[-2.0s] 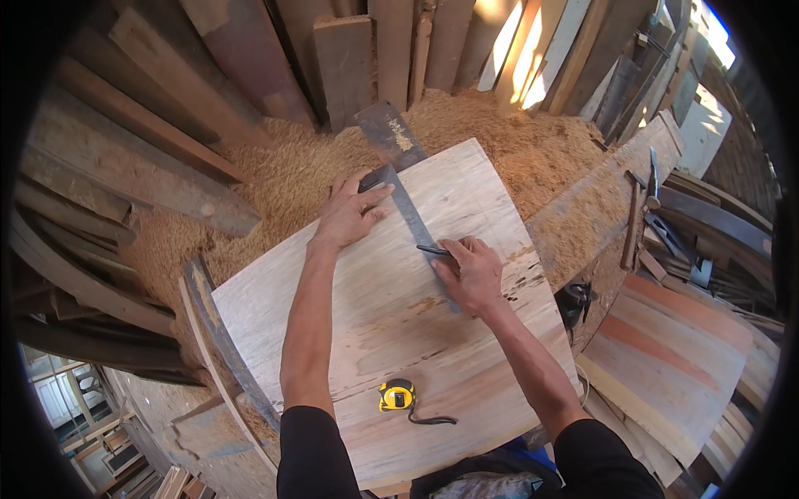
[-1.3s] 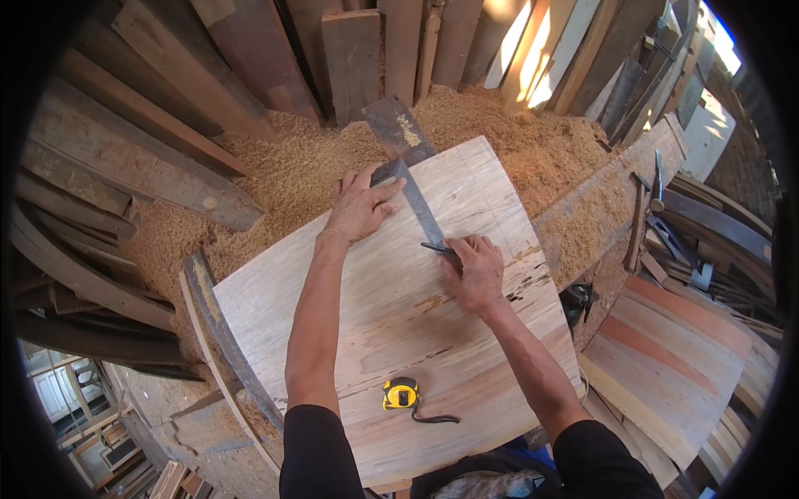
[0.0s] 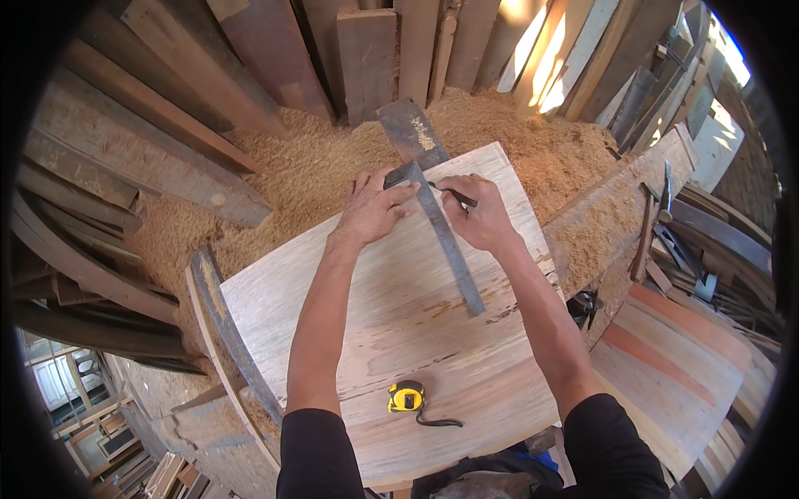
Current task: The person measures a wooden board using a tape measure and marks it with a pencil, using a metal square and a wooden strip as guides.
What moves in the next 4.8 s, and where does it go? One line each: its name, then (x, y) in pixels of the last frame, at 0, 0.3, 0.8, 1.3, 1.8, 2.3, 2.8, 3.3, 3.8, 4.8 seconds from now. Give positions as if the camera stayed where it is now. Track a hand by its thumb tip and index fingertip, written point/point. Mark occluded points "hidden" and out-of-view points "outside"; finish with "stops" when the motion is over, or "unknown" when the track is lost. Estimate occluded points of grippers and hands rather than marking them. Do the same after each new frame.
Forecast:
metal try square: (436, 217) (437, 216) (375, 212) (319, 367) (323, 382) stops
yellow tape measure: (406, 398) (406, 398) (406, 398) (443, 395) (522, 456) (509, 467) (577, 396) (596, 376) (596, 377) (599, 354)
left hand: (407, 213)/(415, 191) (409, 214)/(416, 190) (312, 237)/(294, 208) (317, 413)/(293, 411) (516, 453)/(511, 441) (491, 465)/(489, 456) (333, 458)/(333, 456) (323, 454)/(325, 454) (324, 455)/(325, 454) (296, 429)/(292, 428)
right hand: (449, 196)/(441, 183) (450, 200)/(444, 190) (414, 380)/(409, 356) (443, 408)/(443, 372) (521, 464)/(525, 439) (501, 480)/(508, 451) (572, 399)/(582, 376) (591, 384)/(601, 358) (590, 385)/(600, 360) (588, 354)/(599, 327)

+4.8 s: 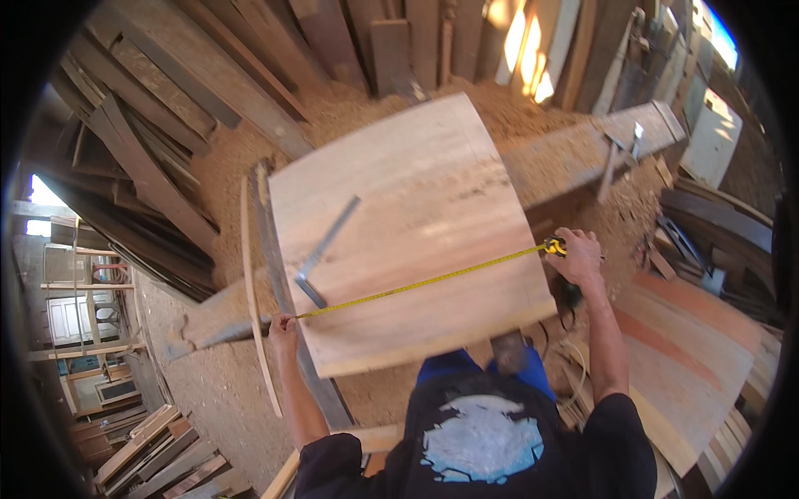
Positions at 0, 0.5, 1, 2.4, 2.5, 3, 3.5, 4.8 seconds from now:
yellow tape measure: (554, 247) (472, 117) (471, 99) (417, 274) (410, 282) (414, 279) (414, 279) hidden
dark pencil: hidden hidden hidden (465, 268) (461, 274) (430, 264) (480, 322) (494, 338)
long thin wooden strip: (251, 302) (251, 302) (251, 302) (251, 302) (258, 302) (262, 298) (337, 237) (445, 225)
left hand: (291, 319)/(289, 317) (273, 212)/(271, 210) (271, 200)/(267, 197) (276, 308)/(254, 316) (265, 334)/(243, 342) (272, 329)/(276, 336) (347, 263)/(359, 258) (419, 204)/(394, 181)
right hand: (549, 257)/(558, 233) (469, 129)/(476, 110) (474, 111)/(480, 92) (419, 295)/(422, 264) (415, 301)/(419, 267) (420, 276)/(427, 248) (470, 337)/(474, 315) (481, 346)/(500, 333)

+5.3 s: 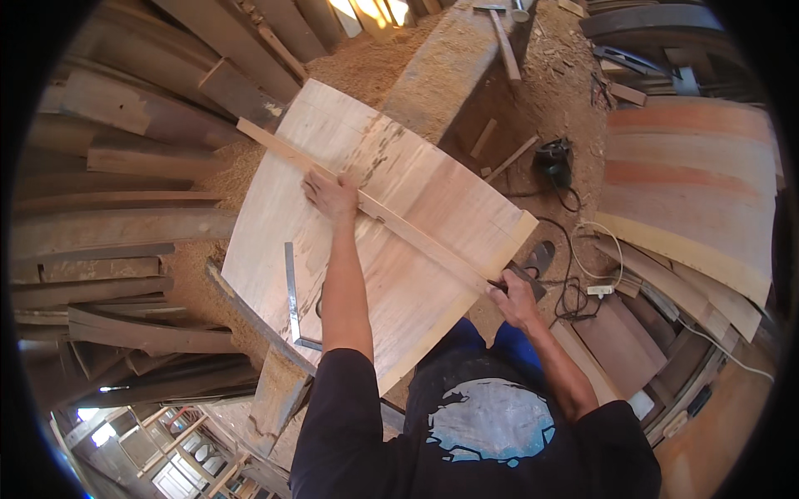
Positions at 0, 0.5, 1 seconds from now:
left hand: (341, 177)/(308, 170) (326, 168)/(297, 164) (325, 169)/(296, 164)

